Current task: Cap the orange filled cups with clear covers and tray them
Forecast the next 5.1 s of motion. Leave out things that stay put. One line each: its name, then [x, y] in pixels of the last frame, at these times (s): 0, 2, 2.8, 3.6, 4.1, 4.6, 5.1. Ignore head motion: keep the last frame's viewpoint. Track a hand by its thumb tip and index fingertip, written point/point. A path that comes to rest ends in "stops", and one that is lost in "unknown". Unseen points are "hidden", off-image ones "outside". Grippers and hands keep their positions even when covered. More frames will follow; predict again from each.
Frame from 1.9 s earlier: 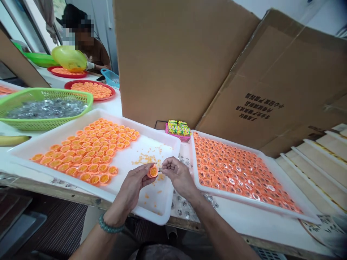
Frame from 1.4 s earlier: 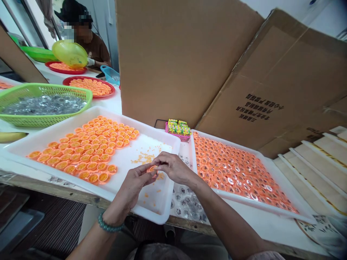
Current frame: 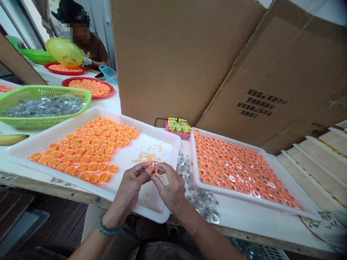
orange filled cup: hidden hidden [128, 145] [137, 155] [152, 167] [149, 166] [155, 172]
left hand: [155, 169]/[157, 164] [163, 173]/[160, 168] [157, 172]/[163, 172] [133, 161]/[129, 152] [151, 166]/[153, 161] [147, 162]/[150, 162] [157, 168]/[155, 167]
right hand: [155, 175]/[157, 164] [206, 129]/[207, 131] [131, 146]/[130, 145] [139, 157]/[135, 152] [155, 172]/[150, 170] [164, 180]/[160, 178] [181, 189]/[177, 189]

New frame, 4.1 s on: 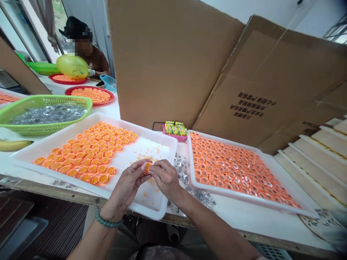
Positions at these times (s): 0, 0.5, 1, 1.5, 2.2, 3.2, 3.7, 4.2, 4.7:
orange filled cup: [148, 167] [145, 166] [151, 171] [150, 172] [150, 172] [148, 169] [151, 172] [153, 174] [151, 171]
clear plastic cover: hidden hidden hidden hidden [170, 170] [160, 173] [158, 170] [152, 170] [152, 169]
left hand: [147, 165]/[149, 161] [143, 162]/[146, 163] [153, 168]/[152, 167] [151, 168]/[153, 167] [151, 167]/[153, 167] [151, 167]/[149, 163] [153, 168]/[153, 165] stops
right hand: [151, 171]/[146, 170] [159, 179]/[155, 177] [178, 190]/[174, 189] [175, 192]/[170, 191] [171, 171]/[170, 169] [161, 176]/[160, 170] [161, 172]/[160, 168] [155, 165]/[149, 166] [154, 175]/[150, 166]

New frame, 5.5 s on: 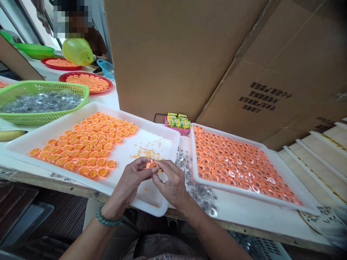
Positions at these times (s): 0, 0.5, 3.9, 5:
right hand: [158, 172]/[153, 162] [157, 172]/[152, 161] [190, 194]/[184, 190] [186, 203]/[180, 201]

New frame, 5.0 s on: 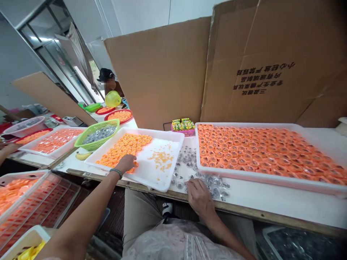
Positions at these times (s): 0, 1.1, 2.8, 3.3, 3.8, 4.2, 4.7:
orange filled cup: [135, 164] [149, 158] hidden [159, 155] [152, 148] [145, 149] [147, 155]
left hand: [137, 163]/[136, 159] [155, 159]/[156, 159] [154, 157]/[152, 157] [162, 156]/[161, 154] [157, 151]/[158, 144] [151, 153]/[151, 144] [154, 158]/[153, 153]
right hand: [191, 187]/[186, 186] [182, 181]/[176, 176] [174, 161]/[171, 158] [163, 158]/[163, 158] [158, 144]/[155, 146] [158, 145]/[156, 147] [154, 158]/[151, 155]

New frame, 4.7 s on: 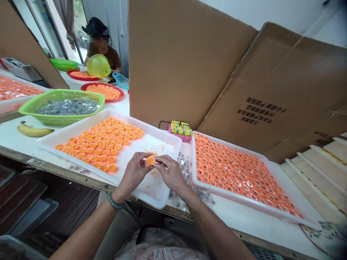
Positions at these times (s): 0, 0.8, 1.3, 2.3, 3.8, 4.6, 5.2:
orange filled cup: [150, 161] [156, 167] stops
clear plastic cover: hidden hidden hidden hidden [175, 194] [163, 168] [168, 167]
left hand: [155, 165]/[152, 156] [163, 173]/[157, 162] [161, 169]/[154, 160] [161, 168]/[154, 159] [162, 169]/[156, 160] [162, 172]/[153, 163] [160, 170]/[159, 162]
right hand: [155, 164]/[152, 160] [178, 191]/[173, 190] [164, 193]/[166, 185] [177, 191]/[176, 194] [175, 196]/[175, 197] [165, 166]/[162, 162] [169, 165]/[170, 160]

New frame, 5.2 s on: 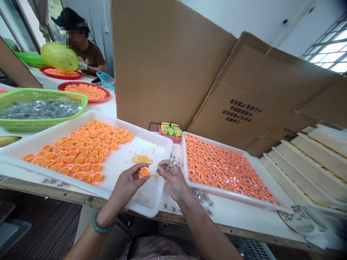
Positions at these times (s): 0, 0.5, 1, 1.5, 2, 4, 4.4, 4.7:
clear plastic cover: [158, 171] [154, 171] [147, 172] [147, 173] [150, 173] hidden hidden hidden
left hand: [151, 175]/[149, 166] [151, 175]/[148, 169] [150, 178]/[149, 171] [150, 178]/[149, 172] [154, 178]/[152, 172] [161, 176]/[158, 180] [159, 177]/[157, 184] [156, 175]/[154, 183]
right hand: [160, 169]/[161, 164] [158, 168]/[158, 166] [150, 169]/[151, 170] [148, 170]/[151, 173] [151, 175]/[155, 173] [198, 129]/[197, 129] [138, 139]/[135, 139] [129, 141]/[127, 138]

